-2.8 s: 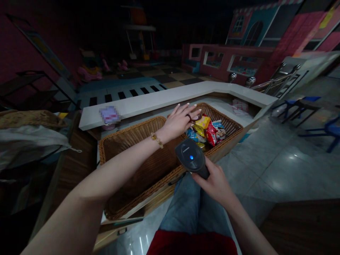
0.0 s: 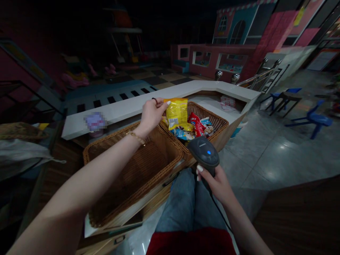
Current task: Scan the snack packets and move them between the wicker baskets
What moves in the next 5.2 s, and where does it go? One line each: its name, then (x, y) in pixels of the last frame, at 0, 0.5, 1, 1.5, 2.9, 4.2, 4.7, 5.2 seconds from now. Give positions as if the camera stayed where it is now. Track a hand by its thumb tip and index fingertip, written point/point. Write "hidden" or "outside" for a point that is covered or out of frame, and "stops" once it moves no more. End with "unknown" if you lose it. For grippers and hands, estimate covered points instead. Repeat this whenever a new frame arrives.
black handheld barcode scanner: (205, 154) (189, 157) (184, 158) (186, 159) (197, 157) (184, 157) stops
yellow snack packet: (177, 113) (166, 131) (161, 132) (151, 133) (135, 160) stops
yellow snack packet: (187, 127) (187, 127) (187, 127) (187, 127) (178, 133) (168, 130) stops
left hand: (170, 103)/(170, 104) (157, 125)/(154, 127) (152, 125)/(150, 127) (145, 120)/(144, 124) (174, 137)/(176, 129) (166, 136)/(163, 123) (169, 138)/(164, 123) (168, 138)/(164, 123)
right hand: (197, 167)/(198, 170) (187, 172)/(186, 168) (183, 173)/(181, 168) (184, 172)/(183, 167) (194, 172)/(193, 167) (183, 172)/(181, 166) stops

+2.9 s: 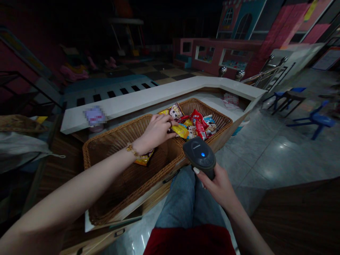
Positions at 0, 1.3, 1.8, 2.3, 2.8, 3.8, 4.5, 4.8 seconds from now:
black handheld barcode scanner: (200, 156) (187, 155) (187, 155) (188, 155) (193, 154) (201, 154) (194, 154) (194, 154)
yellow snack packet: (180, 130) (169, 126) (168, 127) (168, 127) (154, 130) (141, 153) stops
red snack packet: (200, 127) (200, 127) (200, 127) (200, 127) (200, 127) (199, 127) (174, 126) (173, 124)
left hand: (176, 134)/(178, 126) (168, 133)/(165, 119) (171, 135)/(166, 119) (170, 135)/(167, 120) (155, 130)/(154, 121) (198, 122)/(193, 126) (166, 120)/(160, 121) (162, 121)/(158, 121)
right hand: (196, 171)/(195, 165) (185, 170)/(183, 164) (185, 171)/(183, 163) (186, 171)/(184, 165) (190, 169)/(189, 165) (197, 170)/(196, 165) (190, 170)/(189, 166) (191, 169)/(191, 167)

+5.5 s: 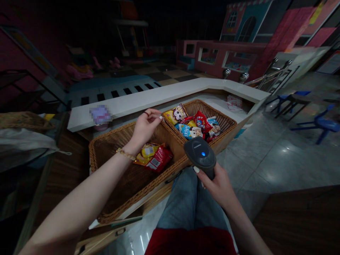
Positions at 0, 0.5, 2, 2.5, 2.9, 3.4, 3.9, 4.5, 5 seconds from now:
black handheld barcode scanner: (201, 155) (204, 154) (204, 144) (198, 145) (198, 144) (199, 146) (194, 148) (197, 148) (217, 143)
yellow snack packet with cartoon face: (176, 115) (177, 114) (182, 123) (179, 122) (179, 123) (179, 129) (175, 124) (174, 123) (157, 148)
left hand: (161, 118)/(161, 115) (169, 115)/(167, 112) (176, 132)/(181, 114) (173, 133)/(177, 118) (170, 123)/(176, 121) (175, 140)/(174, 130) (171, 136)/(177, 119) (169, 134)/(174, 119) (170, 123)/(169, 121)
right hand: (197, 170)/(197, 166) (200, 169)/(200, 166) (198, 157)/(198, 153) (193, 158)/(193, 151) (194, 157)/(194, 151) (194, 158)/(194, 154) (193, 162)/(192, 159) (193, 161)/(194, 157) (209, 155)/(213, 158)

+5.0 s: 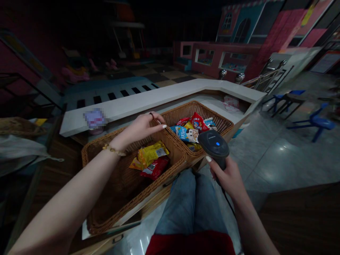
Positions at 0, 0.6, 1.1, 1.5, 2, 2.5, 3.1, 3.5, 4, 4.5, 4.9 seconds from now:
black handheld barcode scanner: (214, 146) (208, 147) (208, 145) (196, 140) (189, 144) (190, 144) (203, 145) (210, 144) (208, 139) (195, 132) (193, 131)
blue snack packet: (187, 135) (189, 132) (186, 113) (169, 122) (165, 122) (168, 123) (117, 148) stops
yellow snack packet: (193, 145) (193, 145) (193, 145) (193, 145) (193, 145) (193, 145) (193, 145) (193, 145) (191, 139) (171, 117) (165, 114)
left hand: (165, 126)/(164, 124) (184, 141)/(187, 131) (183, 115)/(183, 115) (168, 125)/(167, 126) (163, 124)/(162, 121) (165, 127)/(164, 122) (141, 108)/(145, 117) (179, 132)/(182, 128) (191, 134)/(190, 135) (164, 118)/(160, 118) (155, 114)/(153, 117)
right hand: (206, 158)/(210, 161) (201, 160)/(203, 158) (202, 158)/(203, 156) (190, 154)/(192, 154) (184, 158)/(186, 155) (186, 159)/(186, 155) (195, 158)/(198, 159) (201, 155)/(204, 157) (199, 150)/(201, 151) (188, 143)/(190, 142) (187, 143)/(190, 145)

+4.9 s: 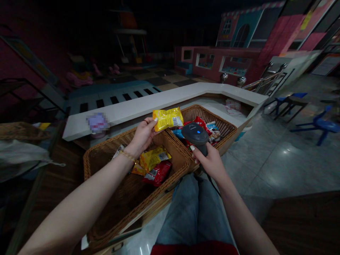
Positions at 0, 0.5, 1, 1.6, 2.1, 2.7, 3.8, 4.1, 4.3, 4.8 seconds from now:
black handheld barcode scanner: (196, 136) (196, 137) (199, 135) (200, 135) (201, 134) (198, 137) (200, 137) (208, 136) (218, 135) (214, 137)
yellow snack packet: (168, 118) (169, 119) (156, 126) (156, 163) stops
blue snack packet: (178, 133) (178, 133) (178, 133) (178, 133) (187, 133) (179, 120) (167, 119) (150, 146) stops
left hand: (158, 119)/(156, 121) (160, 120)/(158, 122) (143, 109)/(145, 116) (178, 133)/(181, 129) (180, 138)/(182, 134) (170, 127)/(172, 111) (160, 125)/(162, 112) (154, 134)/(155, 120) (172, 132)/(175, 119) (182, 124)/(183, 126)
right hand: (191, 148)/(193, 150) (192, 150)/(195, 153) (193, 146)/(196, 150) (194, 145)/(195, 149) (196, 144)/(197, 148) (192, 149)/(195, 152) (195, 147)/(197, 151) (203, 143)/(200, 146) (209, 143)/(210, 149) (207, 146)/(209, 151)

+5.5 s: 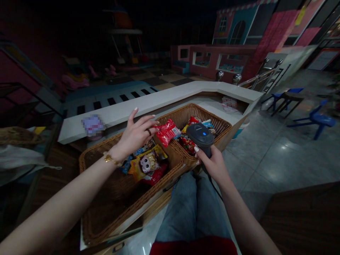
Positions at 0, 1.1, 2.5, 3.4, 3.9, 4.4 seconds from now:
black handheld barcode scanner: (201, 137) (190, 139) (200, 135) (198, 142) (194, 147) (193, 146)
red snack packet: (167, 132) (166, 133) (145, 145) hidden hidden hidden
red snack packet: (187, 144) (187, 144) (187, 144) (176, 137) (170, 132) (168, 134)
left hand: (154, 132)/(160, 133) (168, 145)/(165, 127) (154, 129)/(152, 127) unknown
right hand: (194, 148)/(196, 149) (188, 150)/(190, 151) (193, 145)/(196, 150) (193, 154)/(194, 153) (189, 160)/(190, 159) (188, 158)/(189, 157)

